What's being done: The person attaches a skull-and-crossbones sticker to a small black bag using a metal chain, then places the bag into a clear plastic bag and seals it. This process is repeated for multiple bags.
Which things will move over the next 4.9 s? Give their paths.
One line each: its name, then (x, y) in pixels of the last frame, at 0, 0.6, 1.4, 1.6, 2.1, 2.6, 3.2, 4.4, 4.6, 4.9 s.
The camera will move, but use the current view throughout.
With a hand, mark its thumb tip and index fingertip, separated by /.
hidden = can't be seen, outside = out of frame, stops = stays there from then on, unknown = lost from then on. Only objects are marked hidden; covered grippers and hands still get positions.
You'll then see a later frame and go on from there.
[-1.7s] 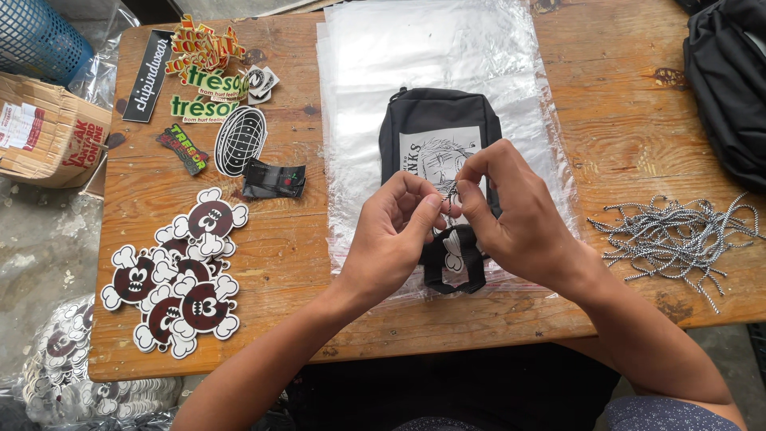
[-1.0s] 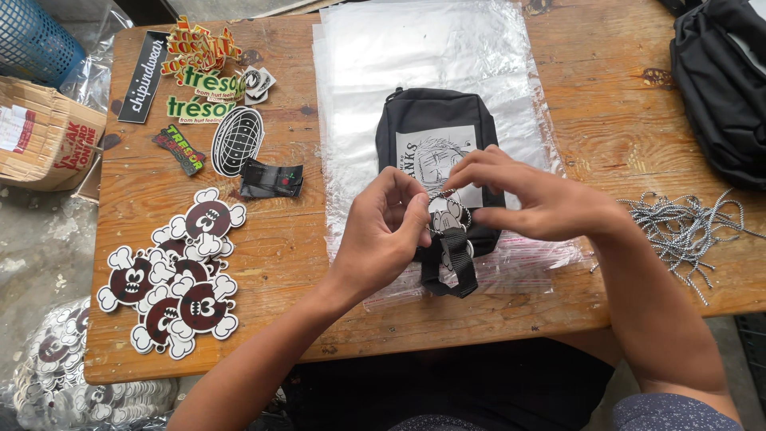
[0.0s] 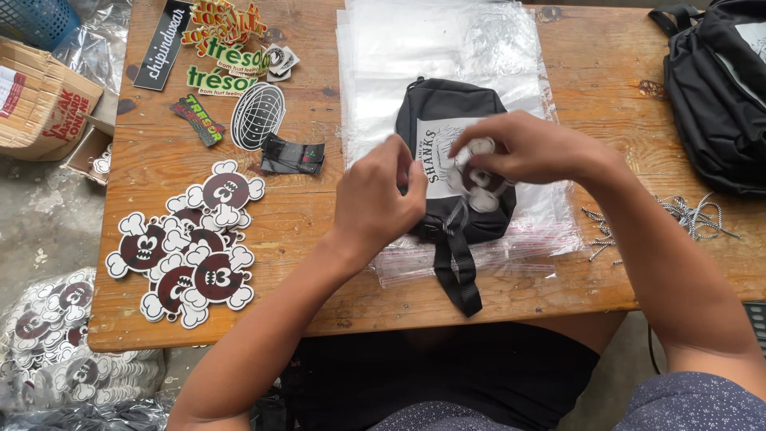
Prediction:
small black pouch with white label: (455, 160) (455, 162) (572, 223) (591, 261) (586, 256) (568, 294) (528, 197) (502, 93) (493, 88) (495, 99)
skull-and-crossbones tag: (481, 175) (456, 163) (567, 249) (584, 267) (584, 258) (572, 295) (525, 189) (487, 92) (478, 81) (478, 97)
black-and-white chain-like cord: (456, 214) (456, 210) (578, 316) (620, 327) (620, 305) (626, 351) (541, 240) (502, 156) hidden hidden
clear plastic bag: (448, 132) (448, 132) (448, 132) (448, 132) (453, 137) (477, 133) (481, 134) (498, 75) (483, 81) (484, 96)
left hand: (414, 165)/(410, 173) (433, 156)/(400, 152) (566, 253)/(536, 262) (464, 218)/(446, 217) (436, 211)/(422, 210) (492, 168)/(480, 175) (517, 192)/(510, 183) (425, 203)/(474, 162) (432, 224)/(487, 196) (438, 205)/(496, 177)
right hand: (474, 157)/(451, 152) (494, 159)/(512, 144) (596, 257)/(614, 218) (618, 284)/(640, 230) (617, 271)/(628, 248) (614, 312)/(609, 263) (568, 216)/(560, 193) (523, 165)/(528, 130) (519, 145)/(518, 111) (506, 160)/(508, 125)

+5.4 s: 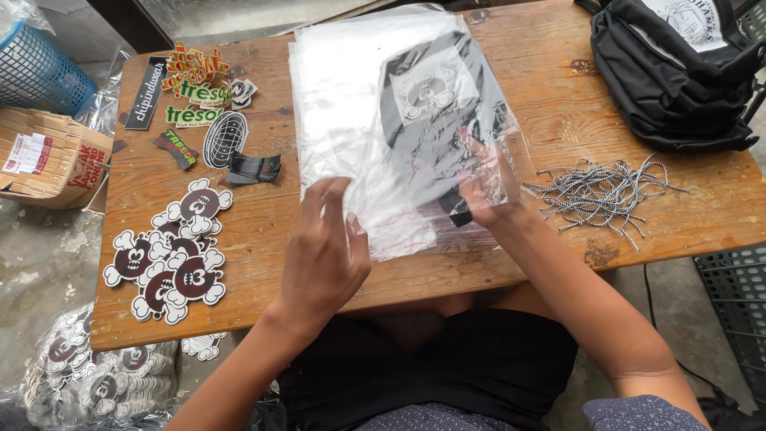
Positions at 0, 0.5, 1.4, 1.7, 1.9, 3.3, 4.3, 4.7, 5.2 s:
skull-and-crossbones tag: (429, 93) (430, 107) (424, 120) stops
clear plastic bag: (429, 129) (410, 136) (401, 146) (401, 146) (401, 146) (396, 142) (398, 136) (399, 135) (405, 145)
left hand: (344, 223)/(353, 177) (343, 222)/(326, 203) (397, 185)/(393, 148) (402, 191)/(393, 140) (401, 192)/(391, 138) (425, 242)/(407, 182) (437, 176)/(432, 178) (435, 203)/(426, 189) (338, 265)/(348, 233)
right hand: (487, 140)/(467, 140) (446, 176)/(435, 171) (452, 174)/(464, 134) (440, 186)/(453, 133) (423, 166)/(444, 132) (492, 196)/(487, 195) (425, 201)/(428, 148) (453, 190)/(455, 137) (510, 263)/(517, 245)

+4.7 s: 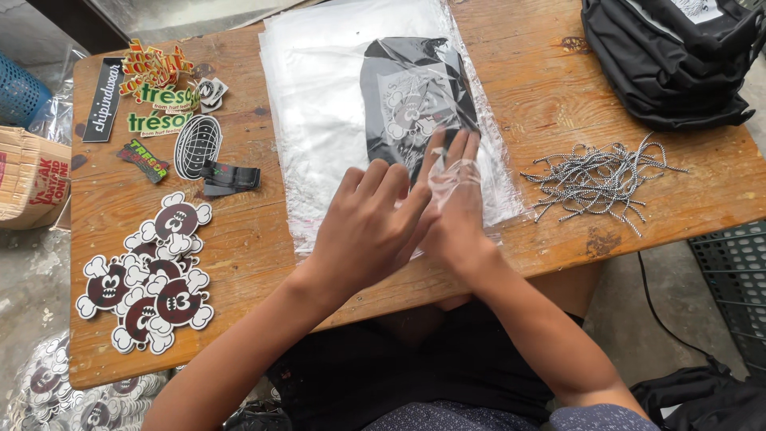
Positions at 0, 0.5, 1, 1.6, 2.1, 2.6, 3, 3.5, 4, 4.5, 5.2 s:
small black pouch with white label: (419, 108) (419, 108) (419, 108) (419, 108) (419, 108) (419, 108) (419, 108) (419, 108) (419, 108) (419, 108) (478, 81)
clear plastic bag: (385, 129) (391, 138) (388, 140) (383, 116) (380, 102) (381, 105) (382, 105) (378, 102) (375, 100) (378, 99) (471, 84)
left hand: (431, 205)/(421, 191) (331, 274)/(339, 239) (327, 270)/(358, 242) (304, 179)/(332, 188) (305, 122)/(318, 140) (310, 132)/(308, 145) (354, 146)/(333, 106) (393, 184)/(389, 130) (393, 184)/(388, 130) (389, 174)/(388, 132) (296, 166)/(221, 102)
right hand: (447, 185)/(447, 129) (511, 259)/(518, 240) (508, 223)/(482, 210) (525, 147)/(501, 171) (500, 91)/(492, 127) (488, 100)/(495, 134) (481, 103)/(491, 133) (421, 155)/(431, 104) (420, 167)/(428, 107) (419, 170)/(428, 108) (536, 98)/(548, 48)

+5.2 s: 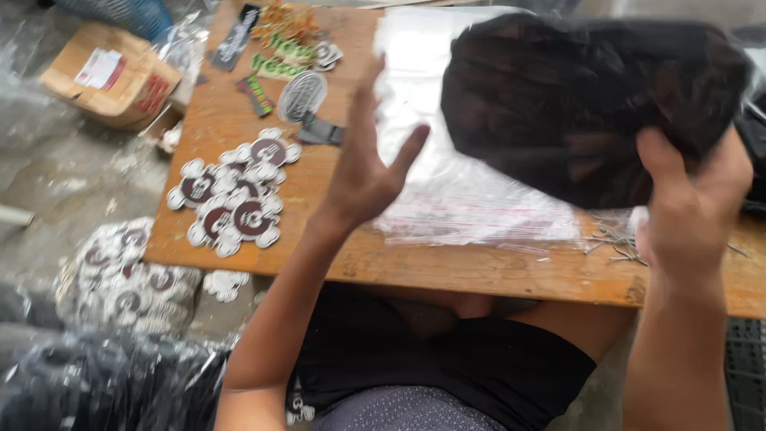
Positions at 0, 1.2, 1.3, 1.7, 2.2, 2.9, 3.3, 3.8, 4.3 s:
small black pouch with white label: (586, 108) outside outside outside outside hidden hidden hidden hidden
clear plastic bag: (580, 108) outside outside outside outside hidden hidden hidden hidden
left hand: (425, 128)/(384, 60) outside outside outside outside (48, 398)/(65, 379) (480, 154)/(479, 137) (474, 147)/(482, 130) (474, 148)/(480, 132)
right hand: (646, 131)/(671, 92) outside outside outside outside (443, 208)/(434, 194) (543, 127)/(550, 118) (528, 143)/(536, 128) (529, 141)/(536, 127)

